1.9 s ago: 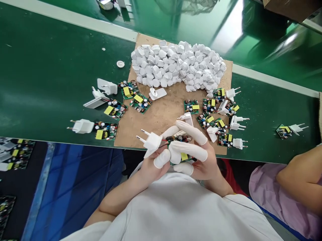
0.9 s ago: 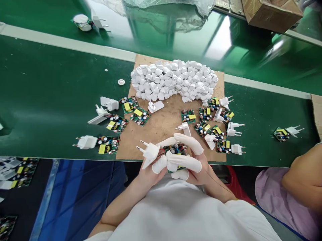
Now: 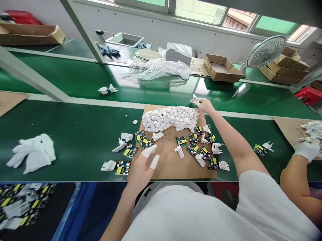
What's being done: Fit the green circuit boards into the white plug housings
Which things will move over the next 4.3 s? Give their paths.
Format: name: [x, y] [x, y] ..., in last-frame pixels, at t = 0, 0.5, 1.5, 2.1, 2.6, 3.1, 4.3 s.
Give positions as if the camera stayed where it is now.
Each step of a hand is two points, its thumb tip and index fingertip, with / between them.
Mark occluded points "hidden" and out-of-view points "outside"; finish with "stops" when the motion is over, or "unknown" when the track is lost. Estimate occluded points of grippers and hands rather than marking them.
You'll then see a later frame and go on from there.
green circuit board with white plug: [198, 102] [148, 111] stops
green circuit board with white plug: [146, 143] [151, 144] [155, 152] [162, 148] [160, 148] [168, 150] [209, 196]
white putty piece: hidden hidden [173, 105] [170, 123] [164, 149] [170, 156] [205, 194]
left hand: [156, 155]/[156, 146] [155, 149]/[155, 144] [151, 149]/[154, 146] [159, 146]/[160, 143] [159, 149]/[160, 142] [169, 157]/[166, 146] [208, 195]/[196, 177]
right hand: [192, 101]/[192, 102] [184, 118]/[181, 115] [167, 106]/[168, 107] [182, 113]/[177, 113] [164, 149]/[165, 150] [165, 155]/[166, 149] [203, 202]/[197, 185]

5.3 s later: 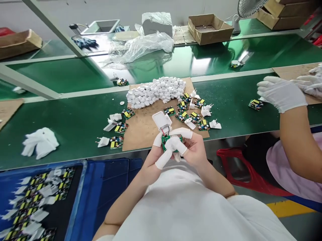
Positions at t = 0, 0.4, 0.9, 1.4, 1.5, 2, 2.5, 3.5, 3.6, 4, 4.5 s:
green circuit board with white plug: [172, 141] [167, 126] [167, 120] [169, 119] [169, 118] [168, 117] [171, 118] [169, 118] stops
white putty piece: [174, 142] [170, 126] [169, 120] [172, 120] [171, 120] [170, 117] [173, 118] [170, 119] stops
left hand: [173, 147]/[172, 128] [167, 128]/[169, 121] [168, 118]/[170, 115] [167, 117]/[169, 116] [166, 116]/[169, 115] [166, 111]/[172, 113] [168, 117]/[174, 114] [170, 115]/[173, 115] [172, 116]/[173, 115] [175, 126]/[177, 115] [169, 118]/[176, 115]
right hand: [167, 140]/[167, 137] [165, 120]/[163, 126] [169, 112]/[166, 119] [166, 114]/[167, 118] [170, 112]/[167, 118] [167, 118]/[165, 116] [163, 120]/[168, 116] [171, 116]/[165, 116] [172, 114]/[166, 117] [171, 114]/[170, 119] [166, 117]/[167, 119]

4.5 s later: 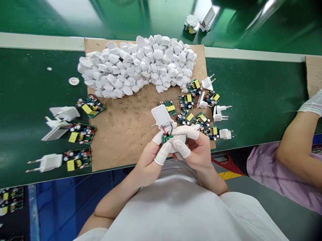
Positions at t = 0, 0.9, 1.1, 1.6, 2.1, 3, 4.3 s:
left hand: [172, 141]/[180, 124] [170, 146]/[179, 125] [177, 152]/[180, 124] [177, 152]/[177, 126] [172, 138]/[178, 122] [169, 142]/[175, 123] [163, 142]/[175, 121]
right hand: [169, 144]/[167, 136] [173, 145]/[166, 135] [176, 143]/[168, 137] [166, 141]/[173, 142] [173, 145]/[164, 134] [168, 146]/[165, 137] [170, 151]/[158, 136]

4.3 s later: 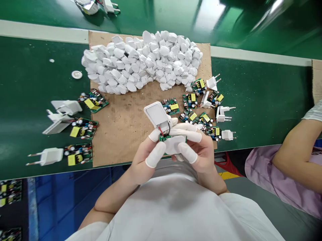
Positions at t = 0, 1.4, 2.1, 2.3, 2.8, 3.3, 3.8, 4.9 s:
green circuit board with white plug: [172, 141] [173, 139] [167, 139] [168, 140] [171, 132] [144, 134] [140, 135] [157, 137]
left hand: [168, 141]/[179, 120] [170, 139]/[177, 122] [163, 139]/[163, 123] [164, 140]/[166, 123] [163, 139]/[171, 126] [127, 127]/[140, 113] [120, 128]/[126, 124] [152, 142]/[146, 128]
right hand: [174, 150]/[161, 134] [176, 146]/[170, 130] [164, 147]/[164, 132] [162, 156]/[163, 134] [172, 144]/[162, 137] [189, 88]/[180, 69] [177, 63]/[167, 59] [150, 146]/[155, 140]

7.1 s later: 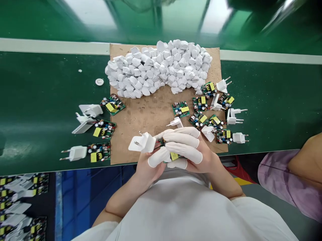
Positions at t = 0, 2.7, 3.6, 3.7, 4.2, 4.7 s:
green circuit board with white plug: [171, 151] [177, 75] hidden hidden hidden hidden
green circuit board with white plug: [104, 129] [104, 129] [90, 131] [89, 139] [146, 142] [150, 135]
white putty piece: hidden hidden hidden hidden [137, 66] [151, 147]
left hand: [165, 144]/[163, 139] [128, 144]/[148, 123] [88, 133]/[79, 122] [65, 138]/[69, 128] [133, 136]/[144, 128] [141, 133]/[149, 121]
right hand: [168, 162]/[161, 149] [209, 62]/[186, 73] [154, 69]/[145, 65] [146, 72]/[139, 69] [138, 62]/[136, 65] [154, 143]/[150, 148]

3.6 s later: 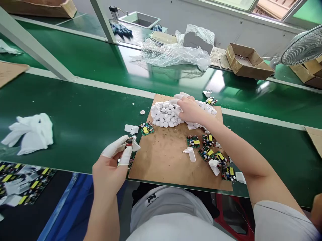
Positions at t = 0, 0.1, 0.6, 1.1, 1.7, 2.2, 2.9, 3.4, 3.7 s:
green circuit board with white plug: [129, 144] [131, 149] [167, 161] [175, 155] [194, 163] [196, 163] [196, 167] [194, 169] [194, 169]
white putty piece: hidden hidden [168, 109] [178, 162] [192, 167] [195, 168] [196, 170] [195, 172] [193, 172]
left hand: [131, 145]/[128, 136] [126, 145]/[124, 139] [163, 153]/[168, 150] [172, 151]/[174, 145] [196, 163]/[192, 152] [195, 163]/[191, 153] [200, 168]/[195, 156] [199, 168]/[194, 156] [197, 166]/[195, 157]
right hand: [180, 113]/[174, 109] [174, 113]/[169, 111] [170, 107]/[167, 108] [180, 160]/[179, 162] [189, 171]/[191, 154] [190, 166]/[192, 157] [193, 168]/[192, 163] [193, 172]/[190, 162] [193, 169]/[190, 163]

